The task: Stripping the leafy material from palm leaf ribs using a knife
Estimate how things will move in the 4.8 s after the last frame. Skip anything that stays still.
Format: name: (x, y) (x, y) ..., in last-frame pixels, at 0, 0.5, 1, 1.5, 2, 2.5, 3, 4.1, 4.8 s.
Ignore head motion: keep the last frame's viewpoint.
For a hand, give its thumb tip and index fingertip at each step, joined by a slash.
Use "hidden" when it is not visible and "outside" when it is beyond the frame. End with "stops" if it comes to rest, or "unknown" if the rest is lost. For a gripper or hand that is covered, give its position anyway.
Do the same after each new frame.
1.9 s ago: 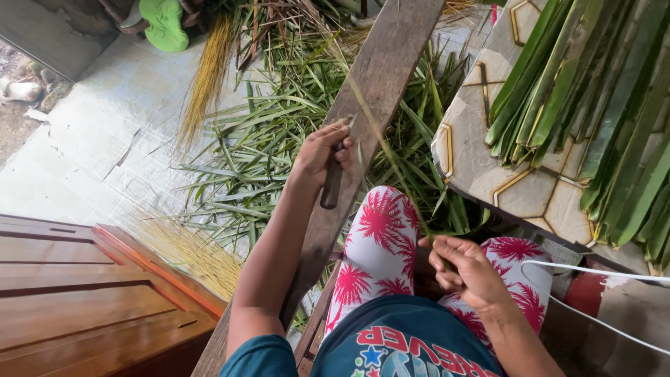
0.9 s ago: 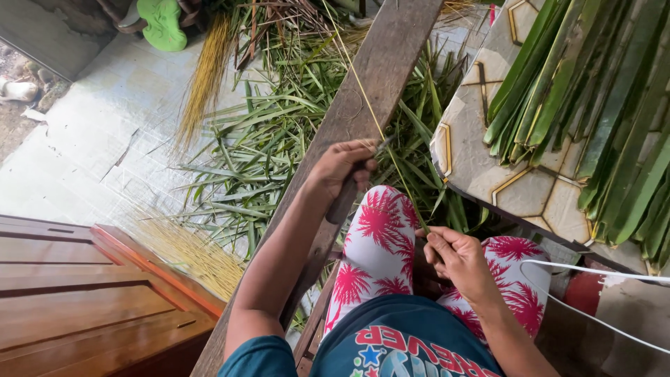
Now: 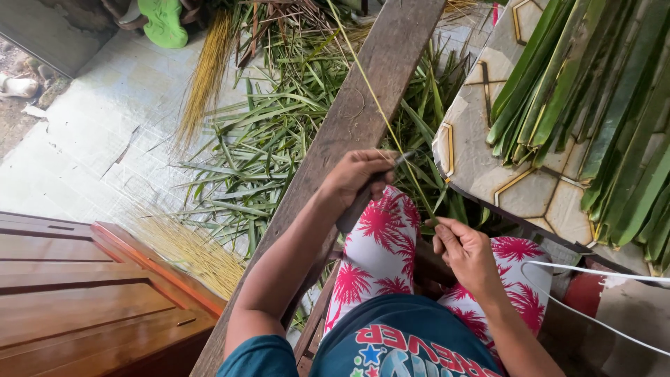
small knife with dark wooden handle: (373, 188) (359, 186) (381, 197) (338, 150) (395, 212) (393, 201) (394, 209) (389, 209) (360, 170)
thin yellow-green palm leaf rib: (382, 112) (405, 110) (397, 111) (370, 139) (386, 102) (391, 101) (382, 100) (413, 93) (386, 108)
left hand: (387, 163)/(393, 156) (376, 151)/(378, 147) (399, 170)/(401, 166) (337, 121)/(339, 110) (419, 188)/(423, 185) (409, 177)/(413, 173) (418, 184)/(421, 181) (415, 184)/(420, 177) (366, 140)/(369, 131)
right hand: (439, 229)/(426, 223) (451, 224)/(434, 221) (442, 220)/(427, 219) (452, 253)/(436, 255) (443, 208)/(433, 205) (437, 207)/(428, 207) (433, 194)/(429, 197) (433, 187)/(424, 192) (421, 218)/(411, 226)

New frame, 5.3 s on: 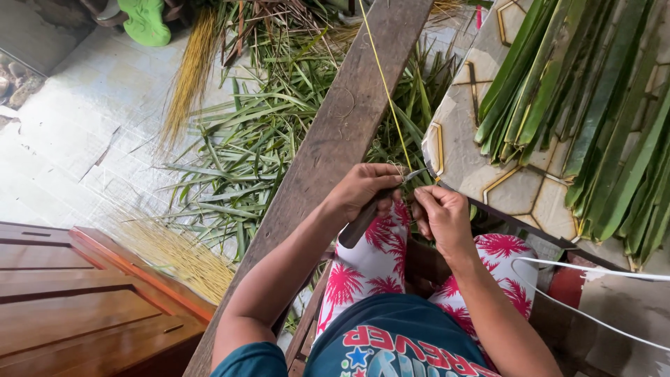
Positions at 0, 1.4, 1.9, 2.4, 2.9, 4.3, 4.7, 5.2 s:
small knife with dark wooden handle: (378, 202) (370, 191) (373, 197) (370, 174) (356, 109) (374, 120) (415, 191) (391, 167)
thin yellow-green palm leaf rib: (388, 96) (387, 103) (408, 101) (391, 102) (440, 92) (416, 100) (444, 96) (506, 114)
left hand: (400, 179)/(407, 173) (385, 165)/(392, 160) (392, 169)/(399, 163) (383, 143)/(388, 137) (387, 111)/(383, 120) (389, 83)/(387, 86) (443, 185)/(440, 188) (422, 159)/(425, 158)
right hand: (418, 192)/(410, 200) (419, 205)/(415, 214) (426, 202)/(417, 209) (431, 218)/(423, 224) (445, 215)/(435, 220) (449, 237)/(438, 241) (435, 214)/(423, 216) (561, 294)/(539, 294)

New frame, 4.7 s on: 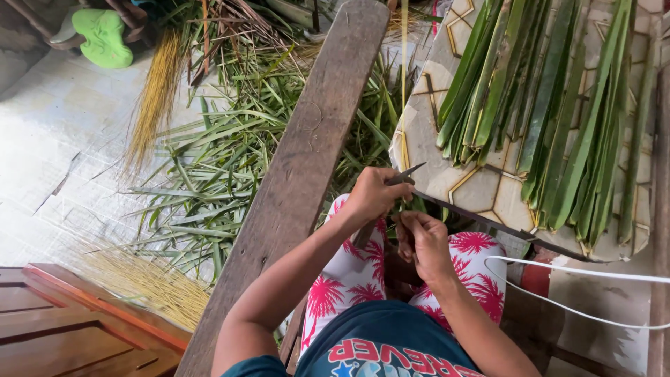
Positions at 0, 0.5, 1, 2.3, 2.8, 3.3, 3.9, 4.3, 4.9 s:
small knife with dark wooden handle: (385, 196) (361, 174) (399, 177) (376, 181) (369, 169) (370, 174) (363, 171) stops
thin yellow-green palm leaf rib: (404, 105) (461, 118) (521, 133) (495, 140) hidden hidden (425, 218) (415, 215) (414, 224)
left hand: (411, 188)/(409, 191) (389, 165)/(392, 164) (420, 183)/(428, 175) (398, 159)/(391, 140) (369, 150)/(377, 143) (369, 152)/(379, 152) (373, 144)/(383, 139) (379, 153)/(386, 142) (376, 150)/(381, 135)
right hand: (406, 216)/(395, 219) (527, 282)/(508, 284) (597, 149)/(591, 109) (564, 145)/(553, 136) unknown

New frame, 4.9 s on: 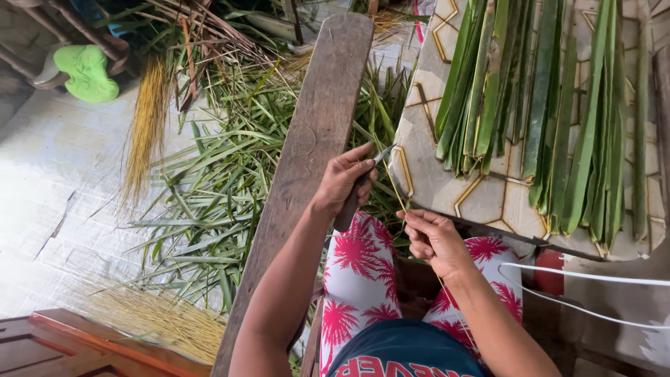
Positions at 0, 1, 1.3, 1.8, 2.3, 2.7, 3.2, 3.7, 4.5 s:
small knife with dark wooden handle: (361, 186) (360, 186) (358, 184) (353, 179) (356, 187) (357, 186) (351, 190) (342, 181) (340, 182)
left hand: (371, 161)/(374, 145) (370, 162)/(361, 126) (370, 160)/(357, 122) (360, 151)/(357, 131) (368, 163)/(360, 127) (370, 163)/(368, 134) (362, 162)/(364, 137) (349, 153)/(354, 141) (350, 156)/(354, 139)
right hand: (407, 215)/(399, 210) (411, 202)/(407, 198) (410, 204)/(405, 199) (406, 208)/(401, 204) (413, 204)/(408, 203) (410, 208)/(405, 205) (416, 211)/(411, 206) (412, 217)/(407, 211) (413, 221)/(407, 217)

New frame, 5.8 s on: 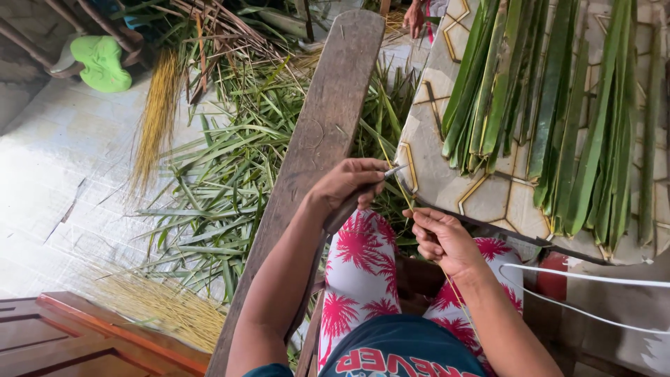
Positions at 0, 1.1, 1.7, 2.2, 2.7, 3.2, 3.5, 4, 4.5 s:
small knife with dark wooden handle: (362, 197) (341, 189) (362, 204) (22, 192) (95, 324) (134, 333) (154, 232) (366, 160) (373, 171)
thin yellow-green palm leaf rib: (427, 237) (419, 240) (408, 216) (92, 162) hidden hidden hidden hidden hidden
left hand: (381, 176)/(390, 166) (368, 168)/(367, 144) (396, 207)/(394, 203) (56, 180)/(53, 175) (111, 312)/(59, 316) (145, 303)/(136, 321) (158, 214)/(169, 222) (389, 149)/(384, 146) (389, 148)/(392, 157)
right hand: (416, 215)/(406, 211) (410, 222)/(403, 219) (417, 233)/(411, 228) (432, 284)/(424, 285) (435, 280)/(428, 279) (445, 296)/(439, 291) (503, 339)/(494, 335) (616, 265)/(616, 261) (573, 236)/(573, 231)

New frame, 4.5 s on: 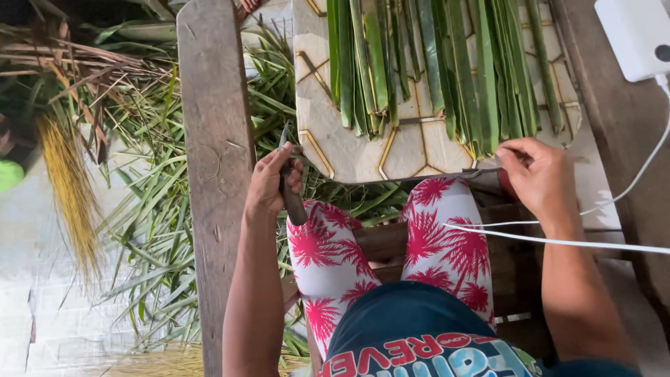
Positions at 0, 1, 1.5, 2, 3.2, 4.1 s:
small knife with dark wooden handle: (287, 175) (286, 173) (284, 173) (284, 172) (265, 168) (273, 168)
left hand: (291, 145)/(300, 150) (290, 143)/(295, 151) (290, 143)/(295, 150) (290, 143)/(295, 149) (258, 138)/(274, 128) (271, 141)/(280, 136)
right hand: (499, 153)/(498, 148) (477, 145)/(483, 147) (483, 119)/(488, 113) (434, 121)/(452, 104) (457, 140)/(457, 134) (550, 120)/(562, 111)

